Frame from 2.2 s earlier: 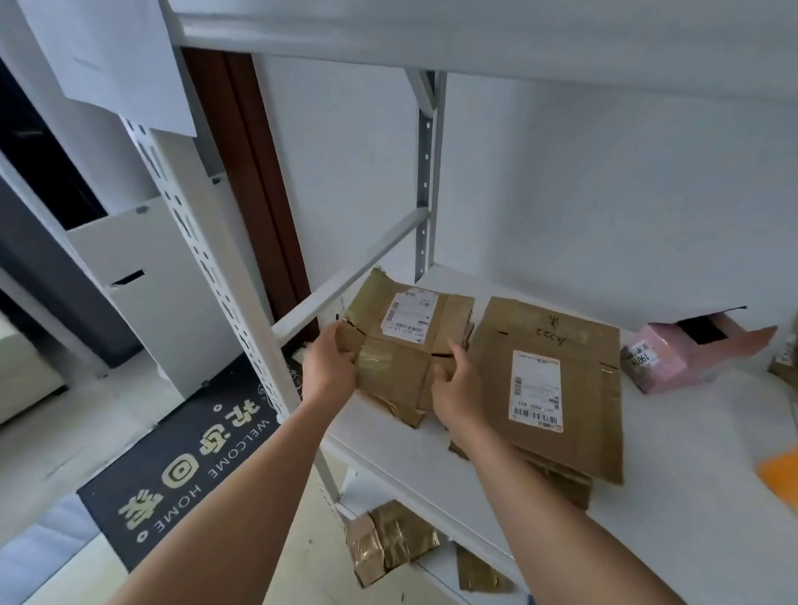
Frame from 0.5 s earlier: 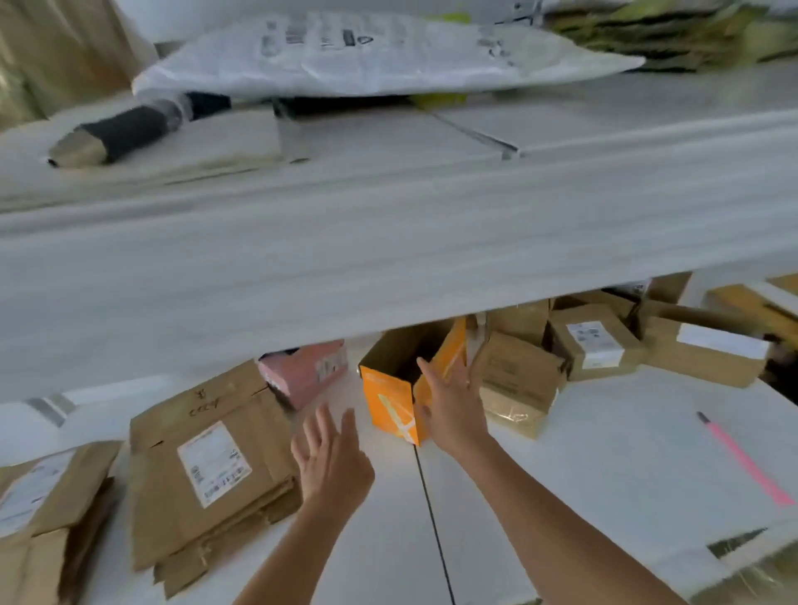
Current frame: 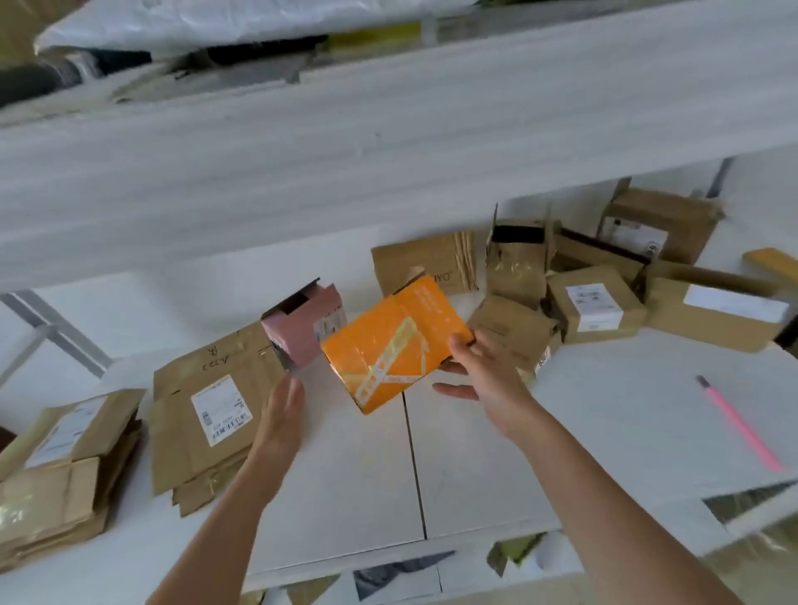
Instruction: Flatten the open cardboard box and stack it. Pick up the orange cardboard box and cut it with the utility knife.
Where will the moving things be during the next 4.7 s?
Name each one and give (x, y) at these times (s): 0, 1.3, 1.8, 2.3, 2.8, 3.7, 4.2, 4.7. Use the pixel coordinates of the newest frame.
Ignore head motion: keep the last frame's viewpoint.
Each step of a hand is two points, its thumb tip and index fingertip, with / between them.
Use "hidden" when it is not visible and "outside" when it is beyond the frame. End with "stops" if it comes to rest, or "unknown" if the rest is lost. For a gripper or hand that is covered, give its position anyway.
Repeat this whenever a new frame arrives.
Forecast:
orange cardboard box: (395, 343) (604, 403) (612, 403) (621, 406) (624, 405) (651, 407) (622, 437) (615, 436)
pink utility knife: (741, 424) (769, 419) (762, 351) (703, 313) (678, 315) (702, 327) (701, 356) (669, 364)
left hand: (300, 374)/(304, 368) (660, 368)/(607, 371) (660, 373)/(603, 374) (634, 368)/(593, 363) (634, 368)/(589, 362) (653, 373)/(612, 375) (627, 394)/(588, 382) (619, 391)/(583, 386)
right hand: (448, 333)/(442, 338) (740, 381)/(733, 381) (734, 347)/(716, 335) (655, 304)/(642, 311) (632, 312)/(636, 311) (651, 323)/(656, 321) (654, 345)/(656, 350) (627, 357)/(632, 356)

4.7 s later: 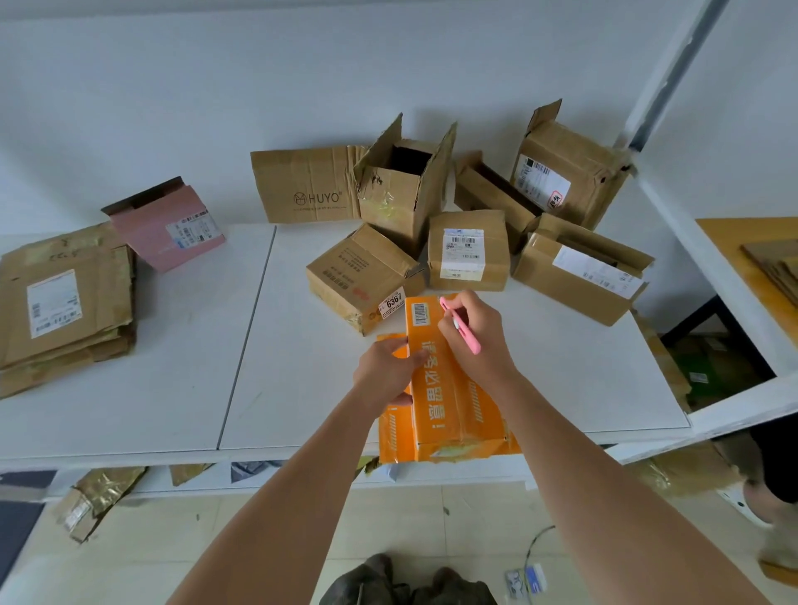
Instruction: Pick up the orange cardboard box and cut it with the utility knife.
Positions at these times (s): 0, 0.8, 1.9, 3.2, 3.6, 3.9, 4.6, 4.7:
orange cardboard box: (446, 384) (445, 384) (453, 383) (486, 372) (481, 372) (482, 373) (497, 369) (496, 367)
pink utility knife: (460, 326) (475, 374) (566, 533) (631, 434) (629, 444) (618, 467) (636, 470) (623, 461)
left hand: (425, 345)/(406, 334) (425, 344)/(405, 337) (431, 346)/(407, 309) (504, 380)/(494, 326) (496, 376)/(492, 324) (494, 380)/(491, 325) (514, 357)/(490, 296) (518, 351)/(472, 298)
right hand: (439, 312)/(447, 312) (452, 350)/(459, 359) (522, 472)/(523, 481) (595, 396)/(600, 402) (589, 405)/(595, 416) (575, 425)/(585, 437) (606, 432)/(612, 431) (594, 422)/(601, 423)

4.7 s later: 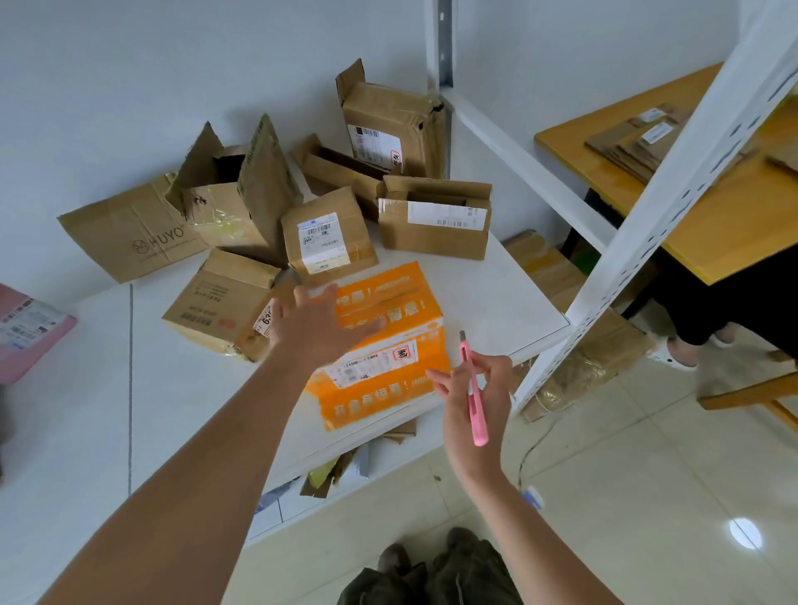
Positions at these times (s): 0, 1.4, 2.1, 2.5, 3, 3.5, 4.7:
orange cardboard box: (377, 343) (363, 349) (364, 349) (363, 351) (328, 373) (284, 386) (284, 393)
pink utility knife: (474, 392) (468, 364) (459, 370) (455, 408) (473, 348) (440, 330) (440, 330)
left hand: (384, 321)/(335, 285) (385, 334)/(349, 292) (384, 342)/(345, 293) (382, 344)/(346, 293) (333, 368)/(311, 324) (287, 378)/(211, 363) (278, 402)/(235, 377)
right hand: (460, 361)/(463, 360) (447, 333)/(456, 342) (443, 344)/(451, 353) (433, 376)/(443, 382) (475, 352)/(471, 326) (322, 340)/(305, 316) (299, 353)/(306, 361)

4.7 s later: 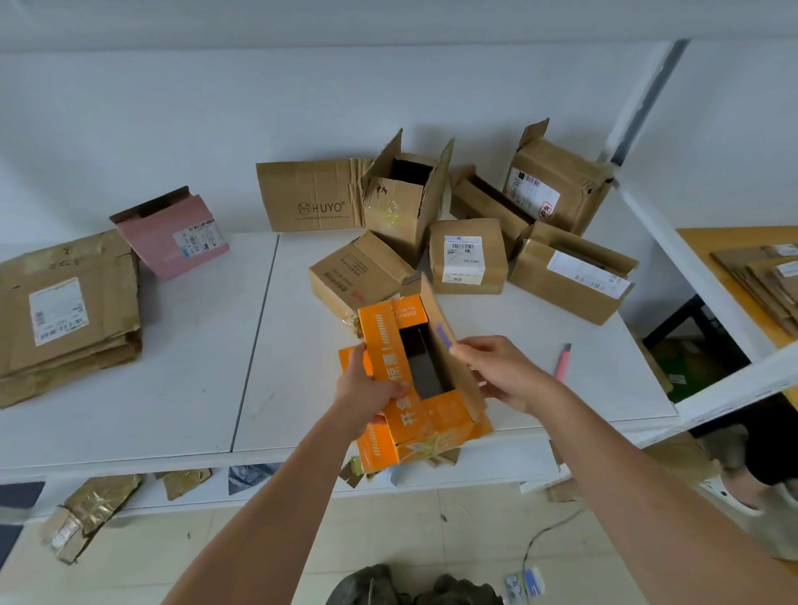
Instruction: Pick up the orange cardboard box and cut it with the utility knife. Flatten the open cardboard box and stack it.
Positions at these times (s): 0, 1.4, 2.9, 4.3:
orange cardboard box: (414, 374) (416, 347) (430, 356) (383, 432)
left hand: (406, 380)/(369, 345) (377, 383)/(385, 359) (378, 402)/(384, 354) (276, 376)/(288, 415)
right hand: (448, 346)/(443, 354) (482, 357)/(502, 319) (494, 433)/(511, 375) (424, 407)/(446, 325)

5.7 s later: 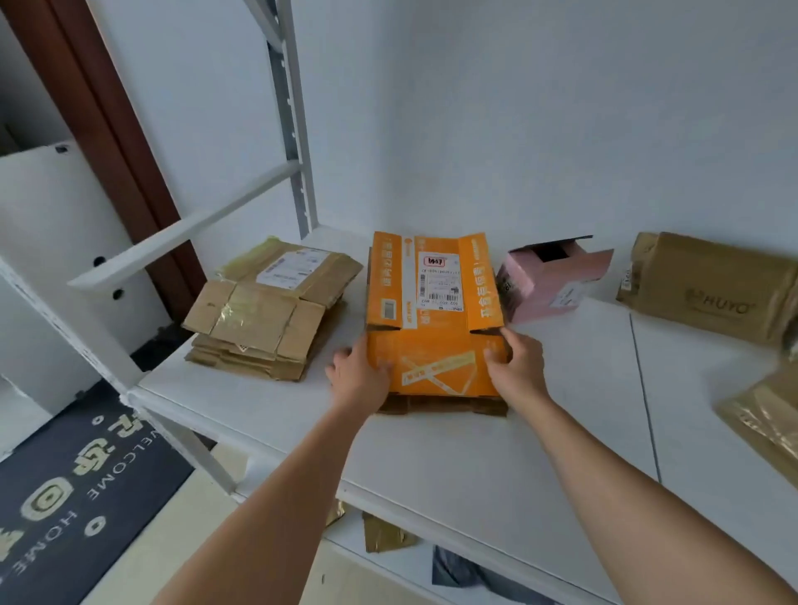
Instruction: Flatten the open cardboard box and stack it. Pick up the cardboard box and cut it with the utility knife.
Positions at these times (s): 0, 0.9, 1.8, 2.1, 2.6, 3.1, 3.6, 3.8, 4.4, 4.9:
orange cardboard box: (434, 318) (443, 321) outside stops
small taped brown box with 6367 label: (767, 422) (767, 422) (767, 422) (767, 422) outside outside outside outside outside outside
left hand: (387, 356)/(370, 333) (399, 362)/(380, 327) (724, 424)/(693, 379) (786, 434)/(746, 364) outside outside outside outside outside outside
right hand: (488, 344)/(495, 327) (454, 373)/(463, 340) outside outside outside outside outside outside outside outside

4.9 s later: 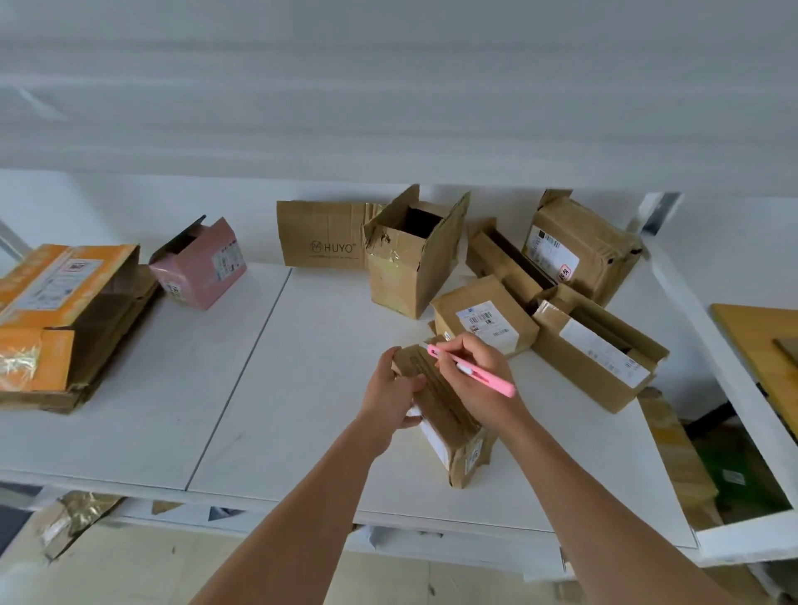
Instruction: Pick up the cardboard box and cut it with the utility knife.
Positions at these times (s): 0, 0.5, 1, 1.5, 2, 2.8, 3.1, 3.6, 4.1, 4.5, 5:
pink utility knife: (471, 371) (463, 370) (494, 396) (569, 467) (571, 433) (549, 434) (547, 440) (558, 464) (584, 479) (523, 455) (516, 453)
small taped brown box with 6367 label: (446, 414) (444, 413) (444, 410) (450, 405) (444, 407) (439, 399) (434, 399) (437, 402) (435, 398) (428, 420) (412, 405)
left hand: (420, 379)/(407, 347) (416, 375)/(406, 352) (419, 373)/(403, 349) (421, 368)/(406, 346) (423, 390)/(422, 347) (449, 406)/(441, 359) (441, 408)/(437, 357) (440, 410)/(438, 359) (449, 382)/(432, 351) (444, 399)/(410, 337) (438, 387)/(389, 348)
right hand: (437, 354)/(439, 353) (433, 357)/(433, 356) (456, 385)/(461, 388) (514, 447)/(525, 457) (535, 398)/(535, 404) (522, 398)/(524, 405) (512, 406)/(514, 414) (522, 429)/(525, 438) (553, 438)/(552, 447) (503, 412)/(505, 413) (493, 414)/(492, 417)

